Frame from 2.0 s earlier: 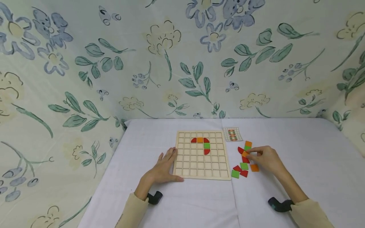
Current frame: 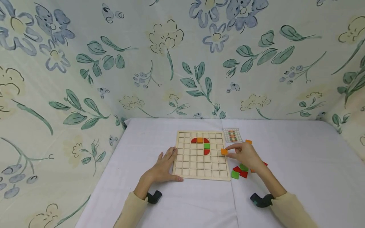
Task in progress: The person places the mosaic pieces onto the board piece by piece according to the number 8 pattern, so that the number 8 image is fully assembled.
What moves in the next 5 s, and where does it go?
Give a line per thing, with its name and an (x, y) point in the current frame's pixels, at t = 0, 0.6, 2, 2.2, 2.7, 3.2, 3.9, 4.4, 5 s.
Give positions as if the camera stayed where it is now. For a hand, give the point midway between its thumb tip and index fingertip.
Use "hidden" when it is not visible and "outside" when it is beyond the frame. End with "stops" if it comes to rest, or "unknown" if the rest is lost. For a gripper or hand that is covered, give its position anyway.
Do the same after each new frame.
orange square tile: (224, 152) (206, 152) (200, 152) stops
right hand: (229, 153) (210, 153) (204, 153) (206, 152) (236, 150) (255, 151) stops

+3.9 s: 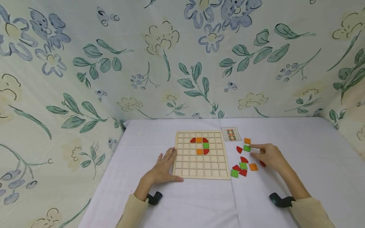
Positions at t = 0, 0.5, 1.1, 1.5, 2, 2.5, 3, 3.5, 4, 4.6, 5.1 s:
green square tile: (247, 148) (246, 149) (246, 149) (243, 145) (224, 142) (211, 143) (200, 145) (196, 145) (195, 146) stops
right hand: (254, 151) (252, 151) (253, 151) (250, 147) (231, 143) (216, 144) (205, 146) (201, 147) (200, 147) (198, 146) (206, 144)

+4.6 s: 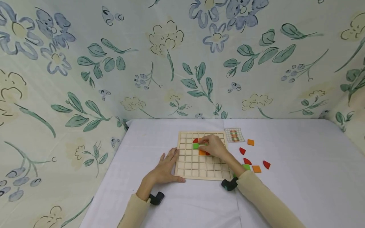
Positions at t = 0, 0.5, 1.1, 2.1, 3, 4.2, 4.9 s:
red quarter-circle tile: (242, 151) (242, 151) (242, 151) (239, 151) (208, 152) (197, 152) (196, 152)
right hand: (201, 147) (209, 145) (243, 149) (245, 153) (214, 153) (201, 154) (201, 153)

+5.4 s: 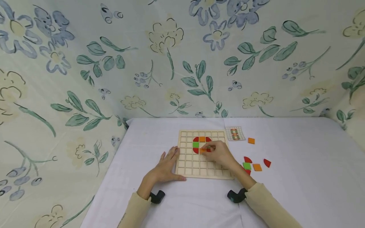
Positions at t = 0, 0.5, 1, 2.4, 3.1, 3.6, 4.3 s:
orange square tile: (252, 141) (252, 141) (252, 141) (249, 147) (227, 152) (208, 155) (203, 157)
right hand: (205, 152) (236, 154) (256, 149) (256, 149) (232, 153) (212, 157) (208, 158)

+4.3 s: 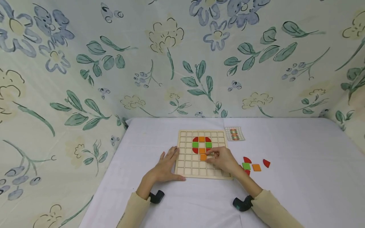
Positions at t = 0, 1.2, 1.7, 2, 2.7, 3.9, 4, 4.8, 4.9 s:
red quarter-circle tile: (247, 160) (247, 160) (247, 160) (246, 159) (246, 156) (241, 156) (240, 156) (213, 158) (212, 158)
right hand: (208, 159) (232, 153) (251, 157) (251, 159) (250, 157) (245, 158) (244, 158) (216, 159) (215, 159)

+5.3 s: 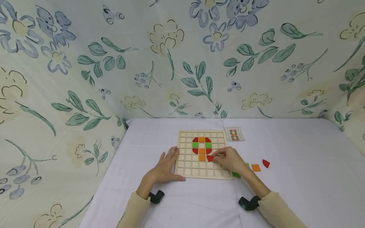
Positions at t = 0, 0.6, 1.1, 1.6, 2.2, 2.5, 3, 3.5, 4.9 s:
right hand: (215, 159) (211, 159) (212, 159) (212, 159) (212, 158) (222, 156) (249, 161) (251, 168) (253, 163)

